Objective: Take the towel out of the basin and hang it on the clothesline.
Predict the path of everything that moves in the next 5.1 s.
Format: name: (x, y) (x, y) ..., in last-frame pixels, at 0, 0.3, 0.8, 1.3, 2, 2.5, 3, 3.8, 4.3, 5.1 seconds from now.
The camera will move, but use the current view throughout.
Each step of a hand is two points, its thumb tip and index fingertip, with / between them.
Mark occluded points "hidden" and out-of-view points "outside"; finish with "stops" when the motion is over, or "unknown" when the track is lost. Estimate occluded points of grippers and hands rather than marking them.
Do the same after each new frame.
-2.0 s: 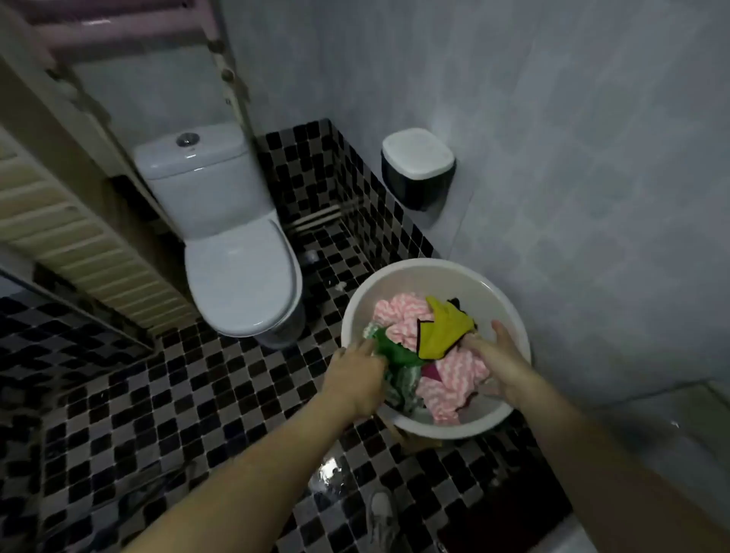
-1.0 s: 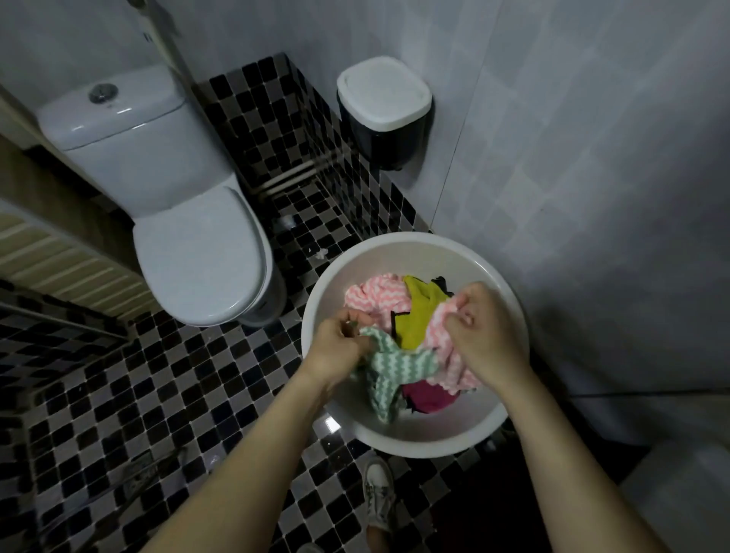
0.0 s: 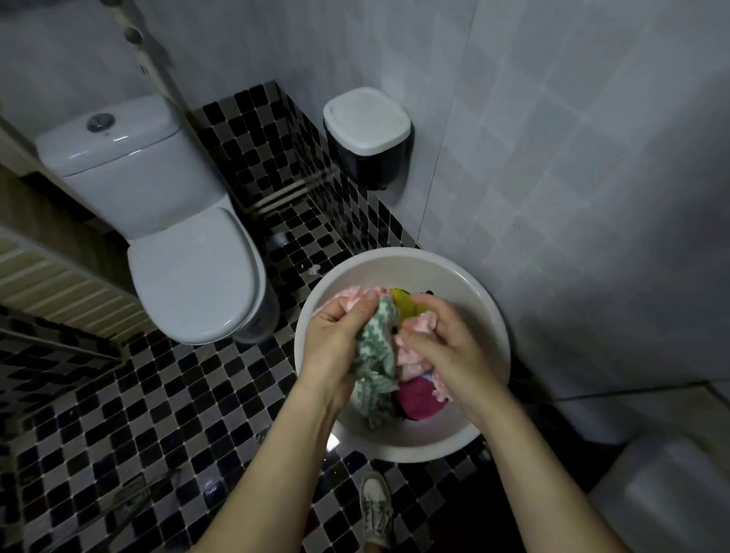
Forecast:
pink zigzag towel: (356, 296) (372, 310) (350, 330) (162, 374) outside outside outside outside outside outside
green zigzag towel: (376, 348) (389, 352) (417, 334) (71, 416) hidden hidden outside outside outside outside
pink zigzag towel: (416, 345) (414, 395) (437, 399) outside hidden hidden outside outside outside hidden
left hand: (381, 299)/(385, 303) (360, 305)/(376, 317) (317, 316)/(318, 318) (7, 430)/outside unknown
right hand: (399, 335)/(399, 304) (408, 343)/(399, 308) (441, 327)/(415, 284) (43, 460)/(47, 485) unknown

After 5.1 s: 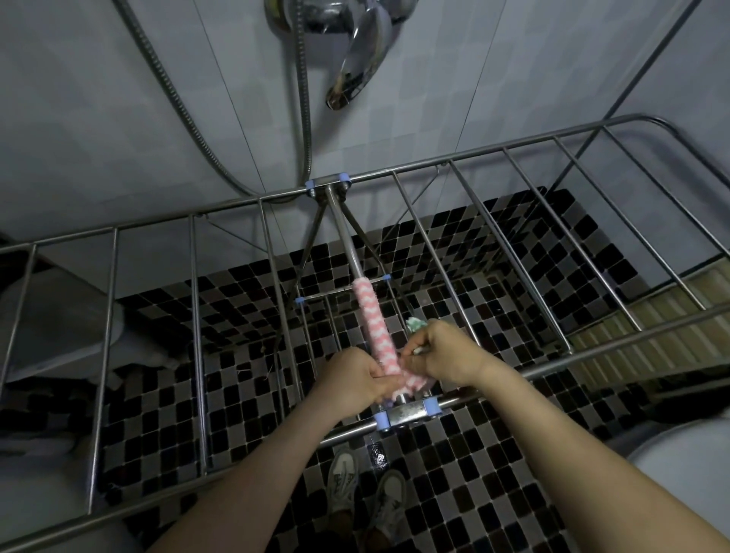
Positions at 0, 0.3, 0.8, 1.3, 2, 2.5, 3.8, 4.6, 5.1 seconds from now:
pink zigzag towel: (379, 336) (379, 334) (381, 338) (388, 361) stops
green zigzag towel: (415, 326) (412, 325) (430, 328) (441, 292) (388, 267) (350, 216) (340, 237) (339, 227) (343, 232)
pink zigzag towel: hidden hidden (441, 364) (464, 338) (481, 304) (435, 265) (372, 259) (371, 263) (371, 266)
left hand: (406, 380)/(391, 396) (409, 378)/(381, 310) (393, 336)/(369, 288) (417, 274)/(434, 273) (403, 198)/(419, 205) (314, 165)/(321, 161) (338, 247)/(333, 206) (338, 219)/(334, 203) (345, 231)/(334, 206)
right hand: (399, 363)/(403, 368) (391, 364)/(400, 367) (439, 306)/(419, 308) (460, 267)/(444, 252) (424, 251)/(404, 193) (399, 225)/(390, 226) (337, 226)/(343, 232) (335, 225)/(350, 235) (340, 241)/(350, 241)

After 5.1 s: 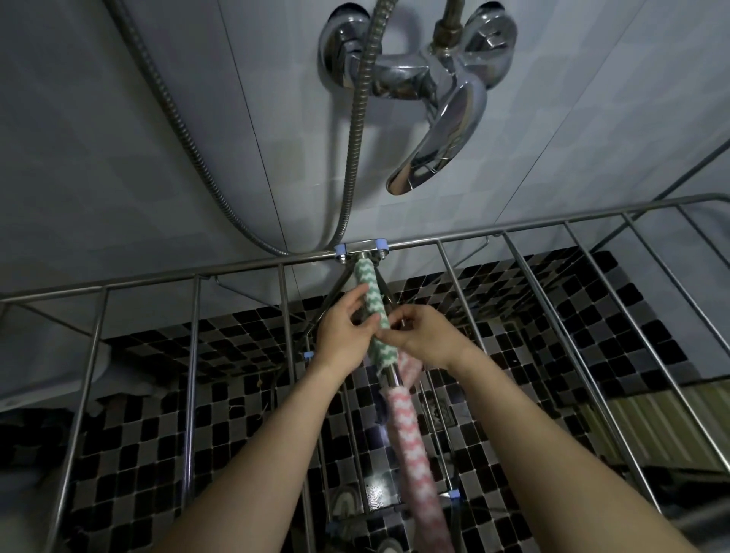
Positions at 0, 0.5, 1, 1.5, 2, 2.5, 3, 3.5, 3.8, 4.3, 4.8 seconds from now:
pink zigzag towel: (409, 367) (447, 379) (404, 470) (347, 521) (341, 488) (302, 475) (317, 482) (315, 496) (323, 474) (304, 463) (304, 463)
left hand: (379, 316)/(368, 281) (446, 361)/(453, 373) (506, 477)/(527, 501) outside (268, 489)/(273, 478) (243, 443)/(246, 429) (297, 431)/(299, 418) (306, 456)/(303, 431) (318, 484)/(312, 430) outside outside
right hand: (374, 332)/(384, 329) (492, 343)/(473, 285) (461, 549)/(426, 474) outside (366, 472)/(372, 422) (301, 483)/(338, 473) outside/(314, 540) outside outside outside outside

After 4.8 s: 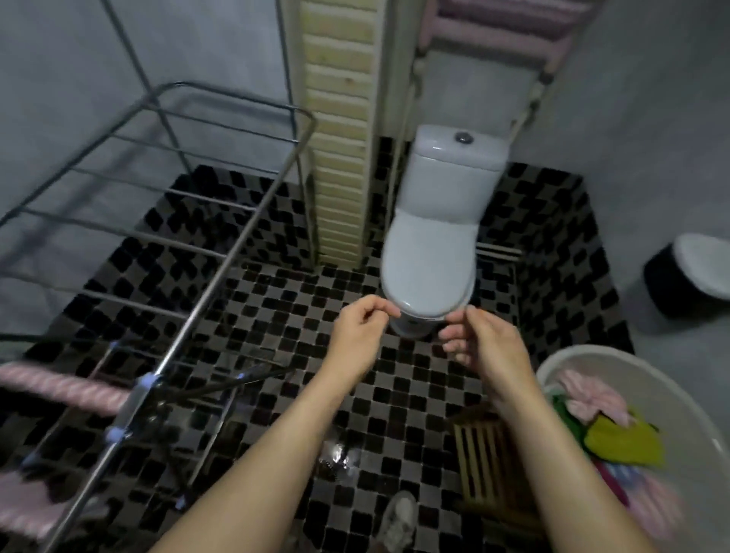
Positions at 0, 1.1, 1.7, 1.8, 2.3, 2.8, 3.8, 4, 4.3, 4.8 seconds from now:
green zigzag towel: hidden (584, 465) (604, 467) (598, 464) (695, 413) (704, 367) (259, 223) (166, 190) (54, 144) outside
yellow towel with black trim: (624, 440) (648, 452) (713, 438) (693, 443) outside outside (317, 234) (257, 202) (168, 144) (79, 132)
left hand: (379, 314)/(399, 316) (568, 441)/(571, 435) (578, 449)/(572, 438) (568, 460)/(564, 452) (659, 401)/(666, 401) (669, 342)/(662, 341) (302, 210)/(302, 202) (183, 179)/(179, 166) (59, 178)/(56, 152) outside
right hand: (466, 307)/(445, 320) (626, 456)/(622, 446) (678, 433)/(700, 451) (659, 435)/(667, 451) (696, 419)/(677, 410) (691, 348)/(665, 350) (303, 237)/(294, 227) (253, 221)/(258, 216) (183, 169)/(195, 167) (22, 126)/(21, 136)

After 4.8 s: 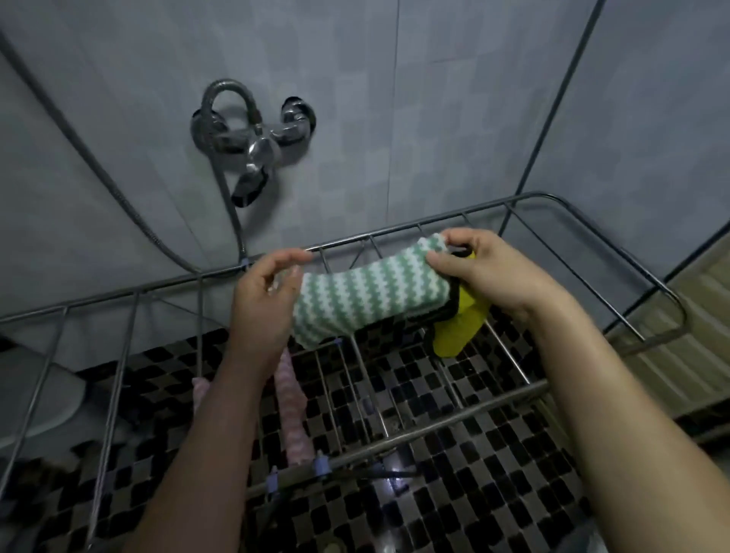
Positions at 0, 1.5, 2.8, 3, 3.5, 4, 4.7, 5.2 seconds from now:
green zigzag towel: (371, 293) (356, 371) (379, 404) stops
yellow towel with black trim: (459, 319) (444, 421) (455, 336) (465, 326) (434, 376) (426, 376) (425, 369) (414, 355)
left hand: (299, 268)/(312, 260) (331, 349)/(332, 338) (456, 344)/(442, 338) (450, 325)/(438, 319) (403, 332)/(395, 321) (386, 311)/(380, 304) (431, 325)/(414, 297) (446, 353)/(420, 311)
right hand: (423, 255)/(416, 261) (366, 404)/(374, 394) (515, 265)/(510, 274) (548, 255)/(546, 266) (477, 306)/(485, 316) (465, 302)/(464, 294) (432, 370)/(434, 351) (441, 397)/(442, 382)

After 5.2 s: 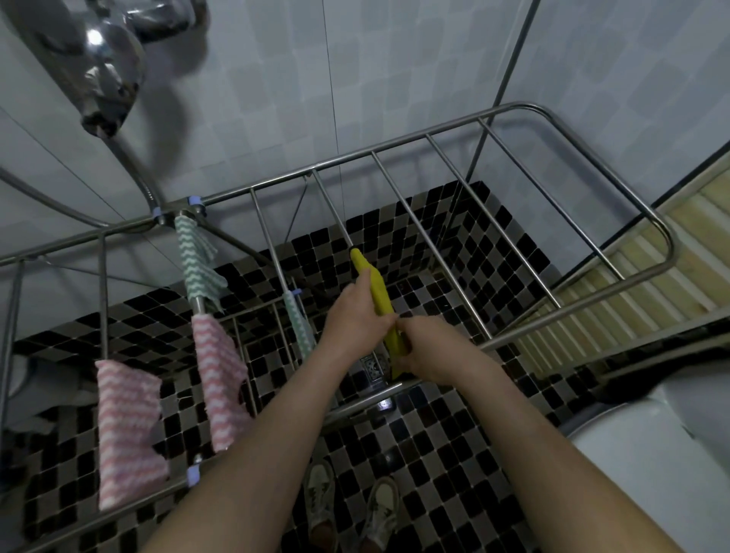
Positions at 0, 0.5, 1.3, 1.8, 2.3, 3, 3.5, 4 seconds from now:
left hand: (397, 311)/(368, 262) (403, 326)/(379, 275) (448, 403)/(469, 426) outside outside outside outside unknown
right hand: (392, 361)/(395, 342) (389, 355)/(402, 347) (612, 521)/(581, 514) outside outside outside outside unknown

